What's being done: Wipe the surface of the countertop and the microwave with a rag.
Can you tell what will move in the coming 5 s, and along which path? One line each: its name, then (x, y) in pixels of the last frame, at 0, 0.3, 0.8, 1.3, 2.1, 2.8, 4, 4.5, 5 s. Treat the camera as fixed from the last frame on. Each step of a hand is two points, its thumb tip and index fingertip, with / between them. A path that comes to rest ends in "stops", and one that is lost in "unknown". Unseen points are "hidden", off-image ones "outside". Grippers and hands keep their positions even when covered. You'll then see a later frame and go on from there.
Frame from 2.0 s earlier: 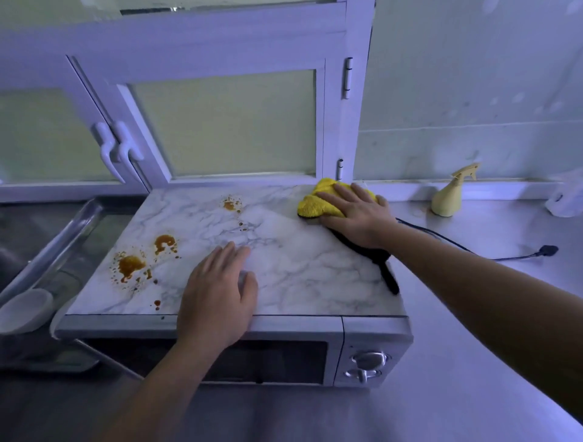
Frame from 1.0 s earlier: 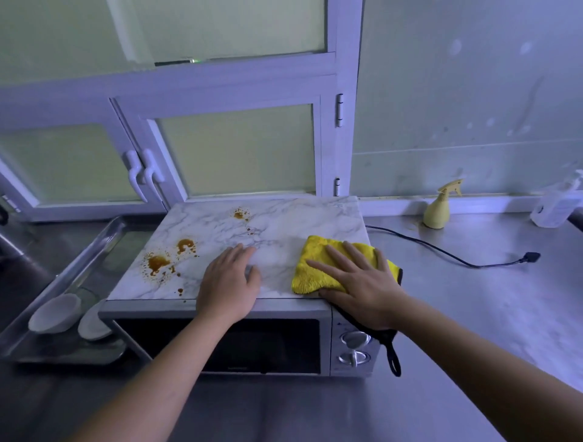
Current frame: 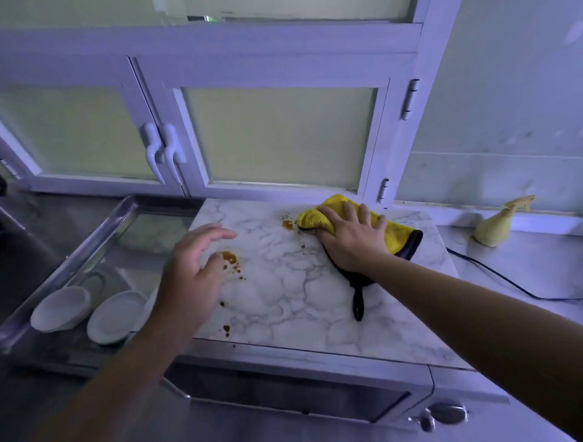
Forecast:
yellow rag with black trim: (357, 230) (356, 214) (355, 233) (325, 320) (306, 216) (257, 311) (273, 303) (332, 335) (272, 418)
left hand: (213, 257)/(235, 235) (158, 235)/(171, 223) (193, 217)/(198, 211) (220, 200)/(217, 203) (222, 200)/(219, 208) (222, 199)/(221, 202) (220, 198)/(212, 197) (205, 221)/(214, 207) (231, 371)/(262, 347)
right hand: (319, 228)/(323, 206) (319, 200)/(331, 201) (316, 225)/(327, 204) (282, 329)/(291, 285) (265, 210)/(280, 195) (220, 339)/(223, 295) (230, 305)/(235, 265) (362, 293)/(327, 293) (298, 338)/(248, 359)

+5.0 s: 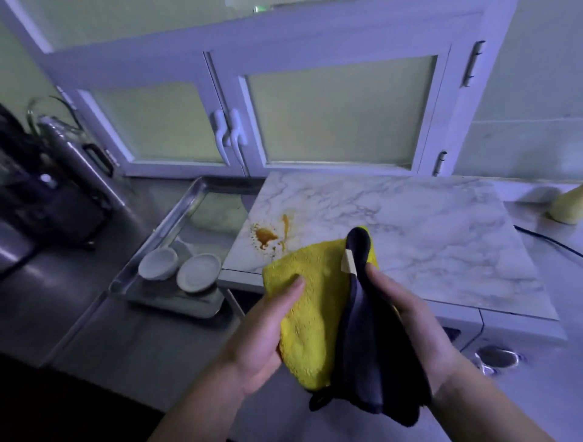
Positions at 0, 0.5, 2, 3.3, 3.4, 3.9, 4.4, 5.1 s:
yellow rag with black trim: (339, 321) (236, 302) (399, 312) (426, 272) (426, 273) (433, 269) (538, 321) (486, 387)
left hand: (308, 282)/(329, 273) (212, 253)/(250, 249) (420, 388)/(418, 309) (345, 240)/(362, 205) (381, 239)/(398, 221) (439, 242)/(431, 233) (542, 251)/(527, 223) (433, 337)/(431, 329)
right hand: (359, 266)/(319, 279) (304, 284)/(298, 242) (427, 315)/(394, 290) (511, 336)/(526, 346) (449, 353)/(452, 366) (451, 339)/(430, 324) outside (548, 348)/(550, 333)

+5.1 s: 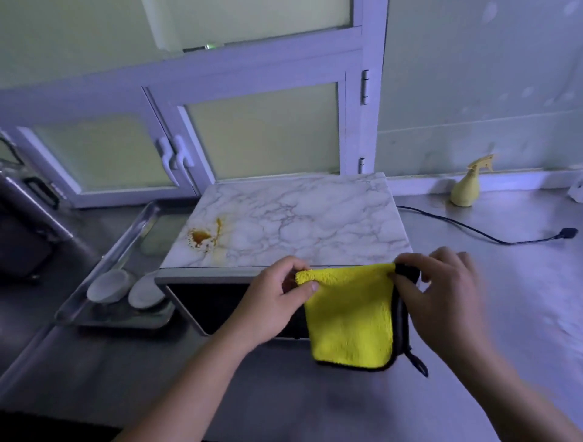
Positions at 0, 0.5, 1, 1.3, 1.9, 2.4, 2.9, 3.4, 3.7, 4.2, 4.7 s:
yellow rag with black trim: (355, 314) (348, 242) (307, 209) (269, 191) (188, 242) (180, 253) (290, 223) (372, 209) (325, 186) (245, 209) (273, 224)
left hand: (318, 285)/(314, 279) (318, 200)/(315, 200) (187, 208)/(186, 200) (152, 232)/(159, 227) (155, 241)/(168, 239) (153, 239)/(158, 237) (192, 222)/(195, 215) (205, 232)/(199, 216) (202, 230)/(202, 220) (192, 230)/(194, 217) (178, 230)/(182, 235)
right hand: (395, 279)/(393, 267) (296, 255)/(327, 227) (269, 198)/(284, 188) (240, 192)/(243, 177) (169, 258)/(165, 240) (172, 238)/(185, 253) (304, 181)/(280, 194) (344, 214)/(356, 194) (292, 186)/(303, 172) (215, 225)/(213, 204) (266, 209)/(252, 228)

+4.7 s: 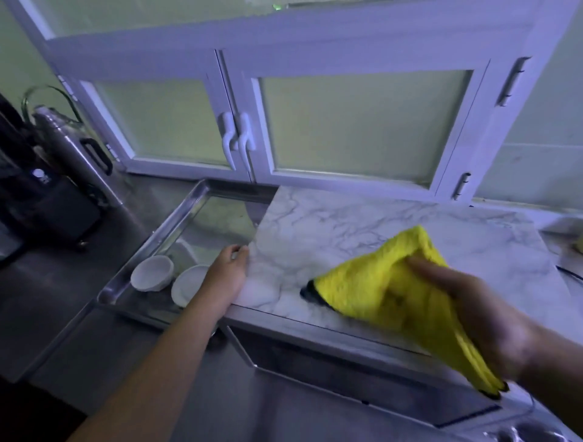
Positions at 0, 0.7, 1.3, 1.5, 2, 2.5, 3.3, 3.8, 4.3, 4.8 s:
yellow rag with black trim: (401, 296) (308, 198) (270, 288) (300, 332) outside (540, 345) (350, 255) (520, 253) (329, 205) (298, 213)
left hand: (244, 245)/(244, 248) (236, 233)/(232, 228) (198, 244)/(220, 244) (227, 238)/(234, 240) (341, 276)/(349, 264) (254, 243)/(262, 246) (249, 236)/(249, 229) (283, 252)/(275, 229) (280, 250)/(270, 224) (281, 287)/(282, 249)
right hand: (391, 269)/(364, 291) (267, 210)/(273, 186) (225, 323)/(215, 281) (260, 369)/(241, 331) outside (455, 327)/(472, 282) (311, 269)/(303, 237) (487, 260)/(499, 231) (279, 210)/(293, 188) (261, 225)/(261, 206)

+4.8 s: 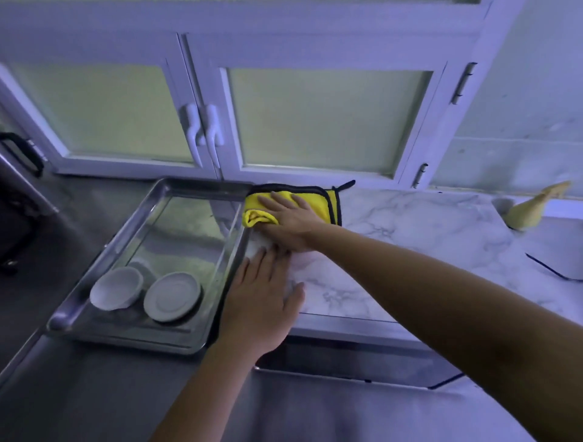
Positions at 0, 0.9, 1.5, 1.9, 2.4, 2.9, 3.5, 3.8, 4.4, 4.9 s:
yellow rag with black trim: (293, 208) (439, 346) outside outside (573, 410) (535, 375) (582, 296) outside (552, 329) outside
microwave with marble-patterned top: (387, 278) (387, 278) (387, 278) (387, 278) (405, 309) (407, 298) (443, 304) (469, 311) stops
left hand: (298, 284)/(286, 246) (291, 277)/(297, 263) (315, 346)/(334, 342) (319, 394)/(334, 391) (252, 293)/(257, 296) (255, 299)/(262, 303) (438, 410)/(372, 334) (467, 415)/(453, 339) (476, 336)/(452, 287) (468, 328)/(448, 283)
right hand: (258, 222)/(252, 203) (387, 358)/(383, 303) (462, 417)/(408, 410) outside outside (487, 339)/(536, 323) (577, 282)/outside outside (574, 310)/(545, 294) (484, 439)/(549, 420)

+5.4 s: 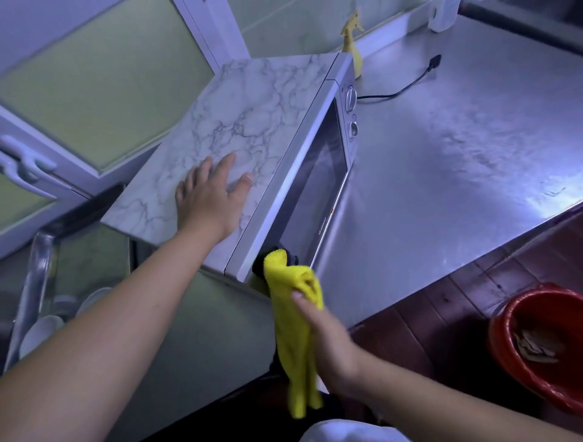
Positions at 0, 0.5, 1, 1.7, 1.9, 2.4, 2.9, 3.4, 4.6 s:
yellow rag with black trim: (293, 324) (383, 252) (332, 127) (303, 203) (295, 218) (322, 301) (320, 156) (310, 140) (283, 265)
right hand: (284, 293)/(274, 275) (405, 205)/(376, 221) (316, 115)/(328, 94) (311, 174)/(307, 167) (270, 203)/(302, 173) (326, 256)/(304, 264) (325, 123)/(311, 120) (307, 125)/(335, 109) (272, 269)/(298, 236)

